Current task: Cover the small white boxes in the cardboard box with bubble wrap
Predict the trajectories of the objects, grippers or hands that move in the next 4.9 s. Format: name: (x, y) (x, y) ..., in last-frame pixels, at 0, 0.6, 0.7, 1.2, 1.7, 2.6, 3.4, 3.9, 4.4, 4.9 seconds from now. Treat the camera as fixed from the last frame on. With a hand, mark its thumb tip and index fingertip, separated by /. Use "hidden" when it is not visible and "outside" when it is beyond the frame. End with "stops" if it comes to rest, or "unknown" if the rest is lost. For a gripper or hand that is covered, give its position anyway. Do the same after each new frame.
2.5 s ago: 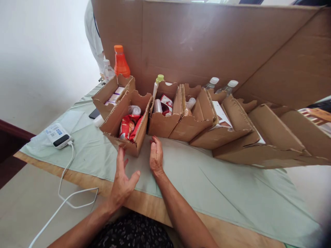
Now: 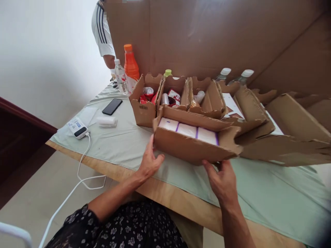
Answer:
bubble wrap sheet: (107, 122) (111, 121) (110, 122) (171, 178) (178, 187) (188, 179) (180, 178) (179, 177) (165, 167) (161, 168)
left hand: (162, 156)/(155, 135) (109, 122)/(110, 117) (107, 120)/(108, 118) (155, 167)/(159, 167) (170, 191)/(179, 171) (160, 174)/(164, 157) (164, 184)/(168, 168) (185, 207)/(190, 189) (157, 167)/(156, 155) (148, 167)/(154, 157)
right hand: (203, 159)/(208, 154) (204, 169)/(212, 160) (205, 170)/(211, 161) (175, 189)/(170, 168) (181, 191)/(180, 201) (213, 187)/(234, 175) (175, 184)/(173, 172) (223, 192)/(225, 196) (170, 174)/(165, 168) (169, 176)/(167, 170)

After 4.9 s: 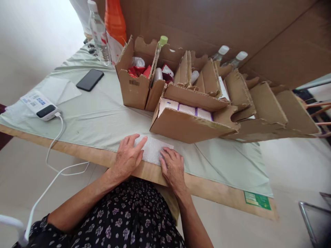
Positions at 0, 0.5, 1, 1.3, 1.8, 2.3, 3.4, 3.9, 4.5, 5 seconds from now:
cardboard box with small white boxes: (190, 116) (190, 116) (190, 116) (190, 116) (190, 116) (190, 116) (190, 116) (190, 116) (193, 125) (286, 157)
bubble wrap sheet: (153, 149) (154, 153) (157, 169) (179, 153) (191, 131) (204, 87) (186, 109) (108, 59) stops
left hand: (140, 149)/(145, 139) (138, 149)/(142, 140) (139, 160)/(137, 161) (157, 143)/(155, 122) (171, 128)/(166, 122) (200, 74)/(196, 74) (186, 95)/(182, 98) (193, 93)/(190, 96) (178, 127)/(164, 98) (215, 157)/(202, 99)
right hand: (160, 156)/(158, 151) (169, 153)/(171, 153) (179, 167)/(181, 168) (216, 162)/(227, 143) (240, 143)/(247, 128) (270, 94)/(272, 91) (216, 108)/(220, 109) (248, 105)/(237, 107) (216, 139)/(226, 123) unknown

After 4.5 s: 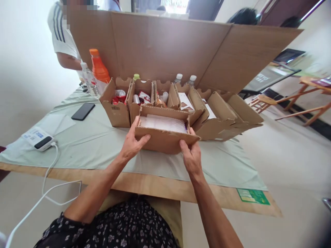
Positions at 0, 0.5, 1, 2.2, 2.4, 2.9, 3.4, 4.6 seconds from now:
cardboard box with small white boxes: (164, 131) (196, 136) (201, 142) (78, 109) (91, 97) (97, 99) stops
left hand: (150, 133)/(138, 114) (163, 145)/(149, 110) (172, 153)/(156, 113) (87, 124)/(48, 113) (101, 112)/(72, 102) (112, 132)/(103, 126) (146, 144)/(142, 133) (175, 154)/(178, 146)

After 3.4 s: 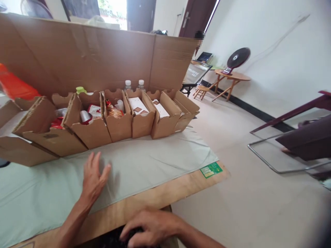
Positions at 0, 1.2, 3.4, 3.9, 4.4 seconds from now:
bubble wrap sheet: hidden (185, 107) (126, 165) (126, 164) (122, 170)
left hand: (108, 165)/(101, 153) (144, 161)/(145, 152) (121, 165)/(125, 157) (121, 165)/(126, 158) (109, 176)/(113, 165)
right hand: outside/(120, 247) (191, 106)/(191, 107) (144, 117)/(142, 118) unknown

